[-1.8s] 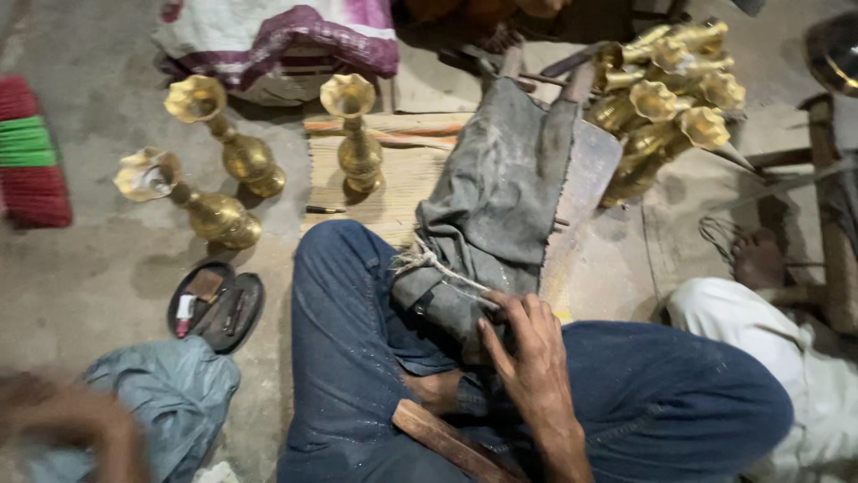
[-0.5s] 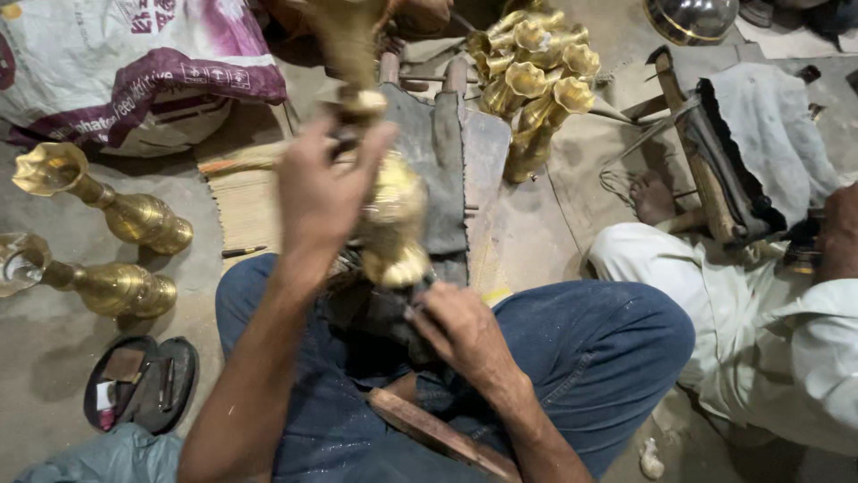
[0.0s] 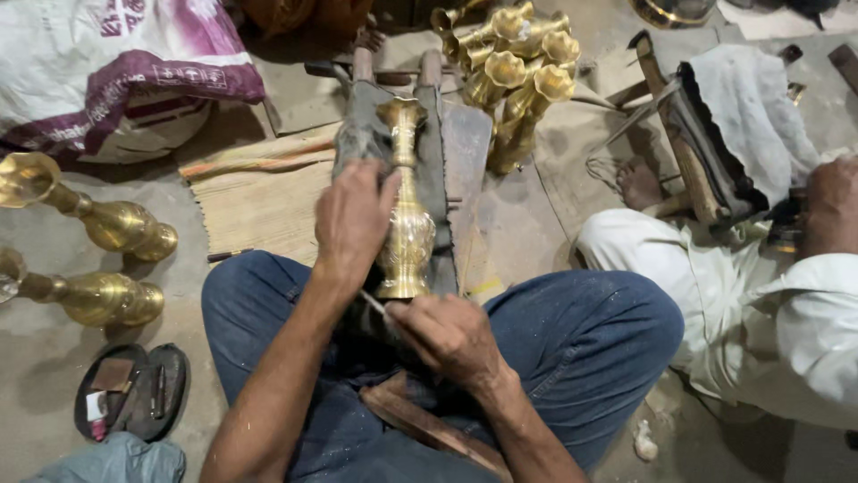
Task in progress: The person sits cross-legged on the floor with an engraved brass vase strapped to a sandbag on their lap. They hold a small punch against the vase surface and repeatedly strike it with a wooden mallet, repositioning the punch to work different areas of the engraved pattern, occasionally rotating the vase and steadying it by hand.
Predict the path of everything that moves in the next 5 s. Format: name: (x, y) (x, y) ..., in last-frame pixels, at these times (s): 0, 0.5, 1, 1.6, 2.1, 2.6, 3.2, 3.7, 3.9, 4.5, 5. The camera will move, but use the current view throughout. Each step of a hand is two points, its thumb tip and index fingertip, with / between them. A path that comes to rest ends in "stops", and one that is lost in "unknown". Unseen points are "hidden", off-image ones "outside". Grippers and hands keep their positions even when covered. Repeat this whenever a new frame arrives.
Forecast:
wooden mallet stick: (440, 432) (440, 432) (440, 432) (440, 432) (440, 432) (440, 432) (440, 432) (438, 423) (437, 421) (499, 296) (414, 149)
small metal punch: hidden hidden (332, 264) (348, 250) (333, 250) (355, 242) (340, 177) (348, 162) (350, 154) (364, 153) (357, 160)
knotted white cord: (374, 303) (373, 259) (389, 267) (376, 260) (380, 257) (386, 262) (422, 259) stops
left hand: (400, 172)/(383, 169) (345, 271)/(339, 257) (354, 252)/(348, 241) (363, 243)/(360, 225) (353, 240)/(349, 218) (371, 235)/(365, 215) (360, 175)/(352, 167) (345, 161)/(338, 146) (364, 149)/(349, 129) (379, 157)/(362, 139) (372, 149)/(358, 152)
right hand: (395, 324)/(396, 310) (404, 283)/(412, 262) (413, 268)/(429, 237) (378, 244)/(408, 190) (405, 257)/(438, 195) (394, 250)/(428, 187) (420, 275)/(433, 218) (425, 356)/(442, 335) (425, 358)/(446, 338) (516, 233)/(508, 216) (411, 78)/(404, 58)

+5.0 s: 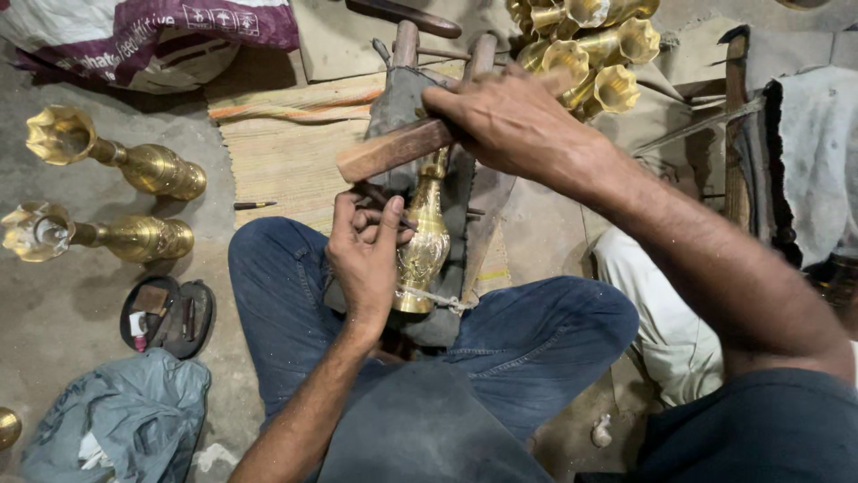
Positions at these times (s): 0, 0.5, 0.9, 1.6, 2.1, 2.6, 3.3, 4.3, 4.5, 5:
wooden mallet stick: (449, 129) (435, 91) (428, 113) (464, 118) (480, 120) (480, 112) (486, 107) (516, 143) stops
small metal punch: (382, 209) (387, 207) (385, 210) (392, 200) (401, 197) (415, 187) (423, 188) (434, 198) stops
left hand: (398, 203)/(384, 198) (400, 206)/(384, 198) (404, 205)/(389, 203) (415, 201)/(398, 197) (424, 199)/(406, 205) (431, 201)/(413, 199) (441, 203)/(423, 195) (457, 206)/(433, 201) (455, 207)/(438, 191) (461, 206)/(443, 197)
right hand: (451, 128)/(447, 109) (444, 110)/(435, 68) (434, 104)/(434, 94) (463, 104)/(463, 95) (487, 100)/(487, 91) (492, 116)/(492, 95) (516, 127)/(518, 92) (538, 127)/(535, 114) (540, 133)/(541, 121) (537, 148)/(545, 127)

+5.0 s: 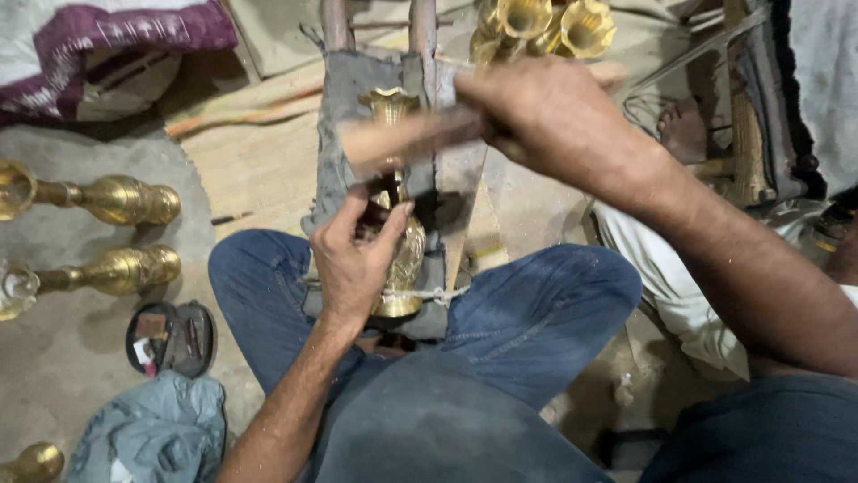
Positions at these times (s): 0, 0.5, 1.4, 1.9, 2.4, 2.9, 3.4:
wooden mallet stick: (476, 118) (510, 132) (514, 211) (517, 236) (538, 229) (547, 196) (495, 197)
small metal punch: (378, 199) (378, 204) (444, 199) (444, 226) (440, 219) (428, 208) (417, 193)
left hand: (407, 205)/(385, 199) (401, 202)/(388, 184) (425, 222)/(443, 193) (424, 248)/(449, 221) (419, 242)/(445, 214) (410, 235)/(431, 208) (397, 221)/(414, 190)
right hand: (479, 126)/(481, 101) (514, 137)/(517, 122) (487, 220)/(509, 207) (518, 217)/(527, 219) (540, 237)/(536, 219) (507, 216)/(527, 202) (504, 210)/(513, 193)

